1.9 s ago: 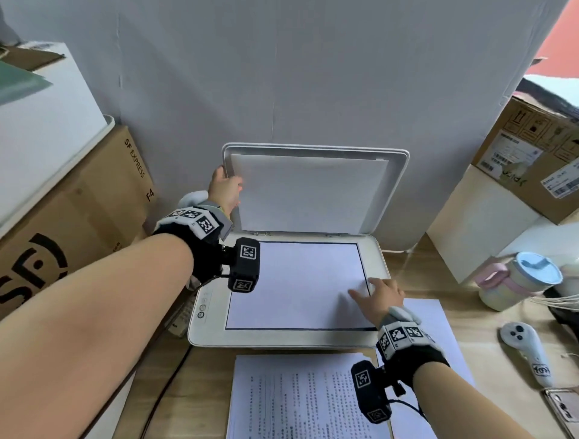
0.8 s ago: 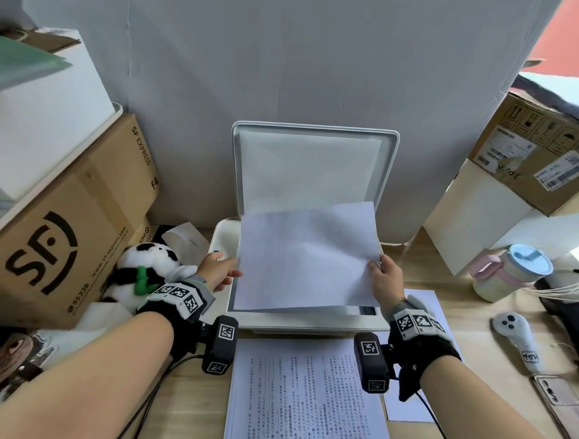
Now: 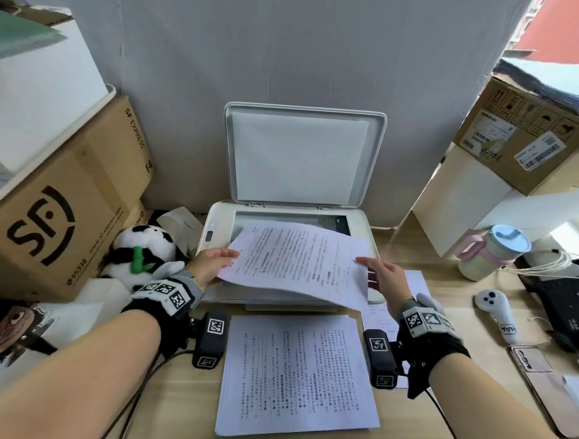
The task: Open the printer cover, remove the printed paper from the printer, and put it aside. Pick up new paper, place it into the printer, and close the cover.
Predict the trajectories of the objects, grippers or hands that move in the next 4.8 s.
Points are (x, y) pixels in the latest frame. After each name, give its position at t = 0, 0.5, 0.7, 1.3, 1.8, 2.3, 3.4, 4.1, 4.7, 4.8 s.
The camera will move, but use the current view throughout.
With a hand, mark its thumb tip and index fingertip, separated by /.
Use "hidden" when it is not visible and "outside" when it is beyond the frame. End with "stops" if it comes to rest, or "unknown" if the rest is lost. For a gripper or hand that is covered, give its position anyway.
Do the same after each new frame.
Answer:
printed paper sheet: (297, 261) (304, 276) (315, 273) (423, 281) (416, 326) (401, 352) stops
printed paper sheet: (296, 371) (296, 371) (296, 371) (296, 371) (296, 371) (296, 371) (296, 370) (335, 328) (299, 214) (295, 218)
left hand: (231, 265)/(239, 259) (234, 266)/(239, 257) (243, 258)/(247, 254) (263, 325)/(267, 340) (240, 326)/(239, 334) (231, 340)/(227, 342) (232, 345)/(233, 348) (271, 310)/(271, 315) (219, 193)/(237, 204) (231, 218)/(235, 220)
right hand: (365, 263)/(355, 260) (360, 296)/(360, 307) (367, 304)/(369, 312) (429, 329)/(420, 330) (410, 371)/(420, 392) (409, 388)/(413, 390) (353, 349)/(361, 362) (397, 313)/(395, 317) (384, 215)/(372, 216) (369, 227)/(362, 226)

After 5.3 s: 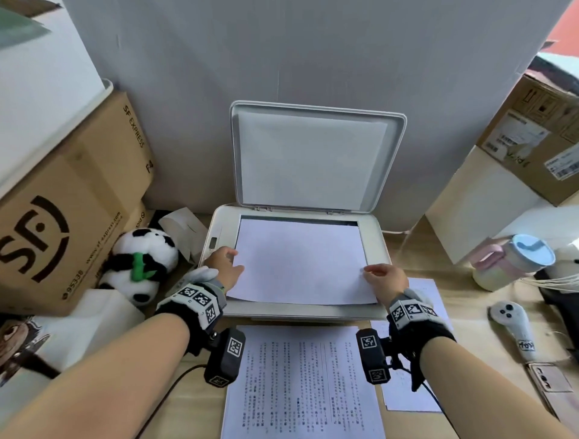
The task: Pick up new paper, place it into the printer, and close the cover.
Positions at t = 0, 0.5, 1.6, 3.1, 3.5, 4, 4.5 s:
white HP printer cover: (314, 158) (314, 158) (314, 158) (305, 246) (302, 256) stops
printed paper sheet: (301, 261) (300, 260) (301, 258) (301, 296) hidden hidden hidden
left hand: (241, 265)/(235, 254) (260, 272)/(255, 255) (260, 261)/(257, 245) (207, 234)/(215, 236) (205, 257)/(205, 271) (205, 256)/(206, 269) (197, 280)/(196, 274)
right hand: (364, 271)/(362, 270) (341, 283)/(348, 266) (351, 264)/(360, 250) (407, 265)/(401, 275) (405, 280)/(398, 280) (399, 287)/(389, 293) (405, 300)/(398, 293)

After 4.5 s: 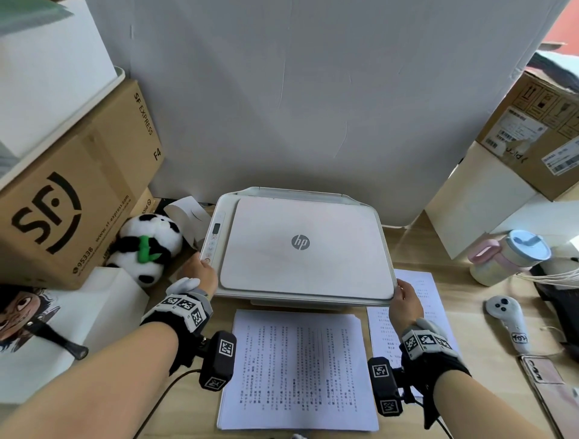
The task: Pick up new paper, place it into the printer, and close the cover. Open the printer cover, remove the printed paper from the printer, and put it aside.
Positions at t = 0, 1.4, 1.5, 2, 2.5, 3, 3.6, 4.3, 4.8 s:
white HP printer cover: (301, 243) (301, 243) (301, 243) (301, 243) (301, 243) (301, 243) (302, 243) (317, 165) (317, 147)
printed paper sheet: (300, 281) (300, 281) (300, 281) (300, 281) (300, 281) (300, 281) (300, 281) (300, 281) (298, 244)
left hand: (200, 262)/(199, 257) (203, 283)/(188, 268) (203, 284)/(189, 268) (203, 283)/(189, 267) (203, 284)/(189, 268) (203, 274)/(192, 262) (225, 254)/(222, 260) (223, 135)/(242, 148) (253, 155)/(238, 135)
right hand: (400, 287)/(394, 281) (396, 292)/(389, 284) (397, 292)/(391, 283) (397, 290)/(391, 285) (397, 291)/(391, 284) (397, 291)/(390, 284) (398, 296)/(392, 291) (377, 263)/(366, 253) (341, 253)/(356, 242)

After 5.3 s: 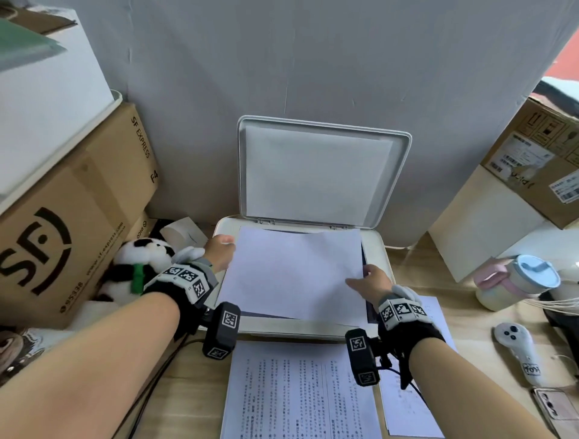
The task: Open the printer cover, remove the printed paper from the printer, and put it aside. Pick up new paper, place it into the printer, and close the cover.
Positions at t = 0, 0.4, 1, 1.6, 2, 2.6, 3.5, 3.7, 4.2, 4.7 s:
printed paper sheet: (297, 273) (303, 268) (311, 280) (316, 306) (375, 300) (453, 344) (436, 388) stops
left hand: (230, 247)/(233, 240) (233, 264)/(226, 250) (226, 258)/(243, 262) (236, 290)/(241, 284) (263, 275)/(273, 285) (260, 355)/(268, 361) (248, 363)/(250, 357) (233, 364)/(233, 360) (228, 381)/(232, 381) (236, 384)/(236, 373)
right hand: (348, 282)/(357, 276) (369, 271)/(361, 273) (392, 282)/(382, 279) (380, 318)/(377, 325) (415, 337)/(417, 350) (440, 397)/(430, 397) (417, 425)/(421, 424) (387, 389)/(378, 390) (369, 380)/(366, 381) (376, 383)/(365, 382)

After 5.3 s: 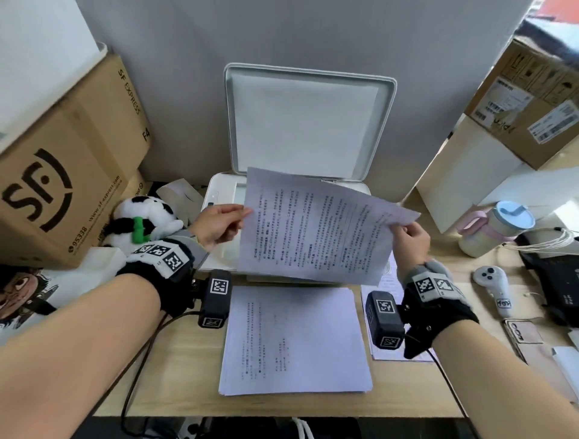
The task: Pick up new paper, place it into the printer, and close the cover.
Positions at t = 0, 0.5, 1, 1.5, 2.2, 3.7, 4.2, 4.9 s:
white HP printer cover: (306, 123) (306, 123) (306, 123) (306, 123) (306, 123) (299, 194) (295, 220) (295, 220)
printed paper sheet: (318, 228) (299, 201) (291, 222) (293, 220) (293, 221) (294, 237) hidden hidden
left hand: (250, 211)/(252, 212) (237, 202)/(237, 198) (237, 234)/(231, 220) (253, 237)/(249, 214) (253, 238)/(250, 216) (217, 180)/(223, 186) (202, 216)/(197, 212) (198, 222)/(198, 230)
right hand: (393, 226)/(388, 230) (373, 209)/(360, 210) (349, 238)/(347, 232) (333, 242)/(338, 228) (333, 240)/(341, 225) (398, 202)/(386, 207) (385, 245)/(381, 242) (385, 243)/(379, 246)

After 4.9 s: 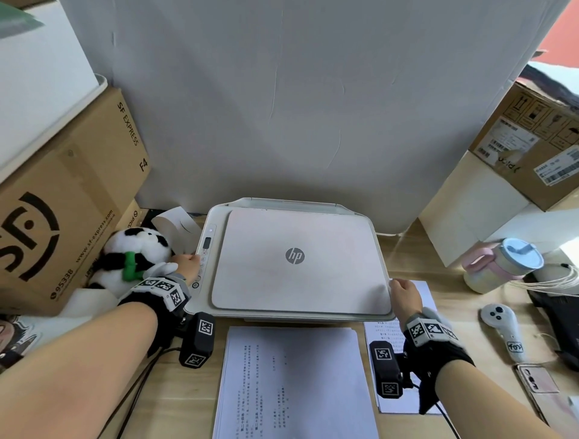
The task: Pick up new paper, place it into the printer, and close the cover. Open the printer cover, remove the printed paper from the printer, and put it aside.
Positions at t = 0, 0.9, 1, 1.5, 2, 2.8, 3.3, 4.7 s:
white HP printer cover: (297, 257) (297, 257) (297, 257) (297, 257) (297, 257) (297, 257) (297, 257) (311, 174)
left hand: (194, 258)/(194, 266) (191, 305)/(180, 281) (190, 305)/(179, 282) (191, 302)/(180, 283) (190, 302)/(180, 283) (190, 302)/(182, 284) (191, 306)/(182, 283) (222, 152)/(229, 151)
right hand: (391, 283)/(385, 286) (394, 305)/(393, 292) (393, 304)/(392, 292) (394, 305)/(394, 293) (394, 305)/(393, 293) (394, 304)/(393, 293) (395, 306)/(392, 296) (367, 269)/(364, 265)

